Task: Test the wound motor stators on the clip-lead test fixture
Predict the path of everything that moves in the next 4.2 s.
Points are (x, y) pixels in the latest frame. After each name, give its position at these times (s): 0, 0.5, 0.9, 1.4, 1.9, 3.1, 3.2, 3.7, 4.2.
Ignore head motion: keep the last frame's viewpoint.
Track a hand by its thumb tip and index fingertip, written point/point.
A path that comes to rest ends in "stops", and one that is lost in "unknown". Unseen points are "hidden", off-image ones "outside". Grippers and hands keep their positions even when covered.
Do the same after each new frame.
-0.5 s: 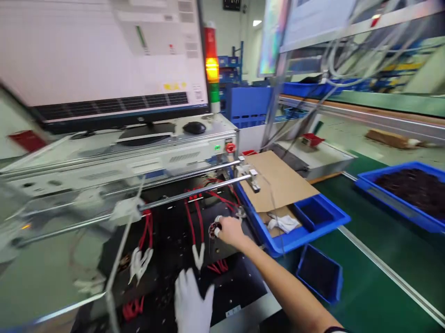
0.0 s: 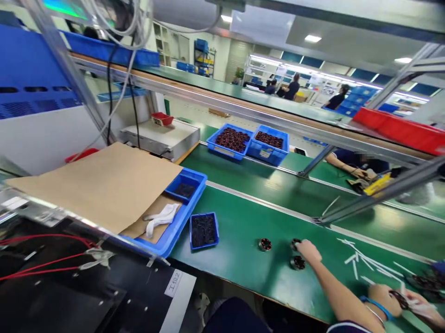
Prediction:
right hand: (297, 243)/(297, 245) (210, 253)/(203, 251) (202, 232)/(201, 229) (207, 229)/(208, 226) (191, 235)/(194, 227) outside outside outside outside

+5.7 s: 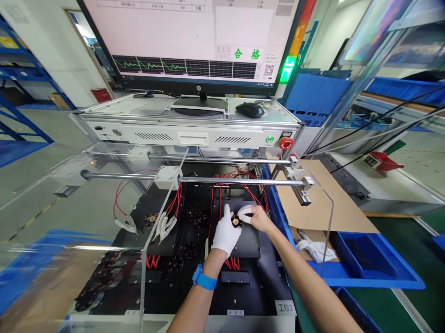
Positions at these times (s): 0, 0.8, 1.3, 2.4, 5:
white clip on red lead: hidden hidden (260, 220) (256, 221) (247, 227)
white clip on red lead: hidden hidden (264, 217) (260, 225) (262, 214)
left hand: (238, 228)/(227, 204) (220, 234)/(223, 227) (242, 232)/(247, 229) (243, 235)/(245, 235) (223, 244)/(226, 231)
right hand: (239, 216)/(237, 217) (257, 207)/(262, 194) (256, 215)/(259, 209) (249, 210)/(253, 210) (268, 202)/(269, 199)

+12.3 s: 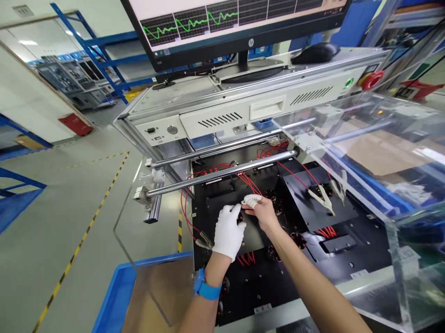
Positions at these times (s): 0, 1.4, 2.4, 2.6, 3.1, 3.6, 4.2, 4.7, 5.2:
left hand: (243, 223)/(241, 205) (242, 222)/(240, 206) (241, 222)/(224, 199) (242, 221)/(224, 199) (241, 227)/(224, 204) (239, 230)/(246, 227) (235, 228)/(237, 224) (229, 229)/(232, 227) (242, 230)/(249, 228)
right hand: (244, 198)/(246, 199) (246, 205)/(242, 203) (235, 208)/(236, 209) (235, 207)/(234, 209) (233, 212)/(233, 206) unknown

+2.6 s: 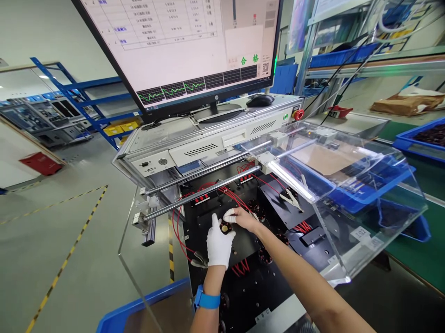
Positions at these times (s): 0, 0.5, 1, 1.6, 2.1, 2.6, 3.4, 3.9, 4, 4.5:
white clip on red lead: (252, 221) (252, 221) (251, 222) (249, 223) (249, 224) (249, 225) (243, 224) (238, 224) stops
white clip on red lead: (257, 220) (257, 220) hidden hidden hidden hidden hidden (248, 225) (248, 224) (246, 221)
left hand: (231, 232)/(213, 214) (231, 237)/(214, 219) (229, 240)/(235, 236) (226, 239)/(227, 235) (220, 241)/(223, 238) (232, 239)/(238, 236) (239, 237)/(241, 236) stops

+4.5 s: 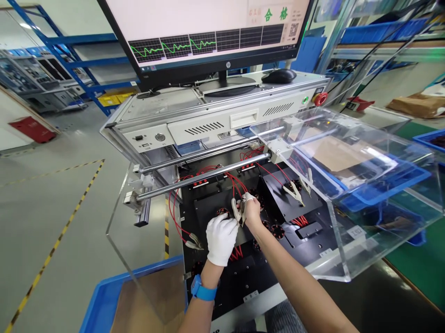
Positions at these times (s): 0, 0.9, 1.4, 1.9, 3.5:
copper-wound motor stator: (222, 216) hidden hidden hidden (261, 202)
white clip on red lead: (308, 181) (308, 181) (308, 181) (308, 181) (313, 163)
white clip on red lead: (194, 242) (190, 247) (193, 231) (194, 231) hidden
left hand: (236, 224)/(238, 222) (193, 237)/(193, 232) (192, 222)/(185, 223) (190, 223)/(182, 224) (313, 179)/(285, 172)
right hand: (245, 194)/(244, 197) (212, 229)/(210, 228) (211, 231)/(212, 229) (211, 229)/(212, 230) (306, 164)/(307, 163)

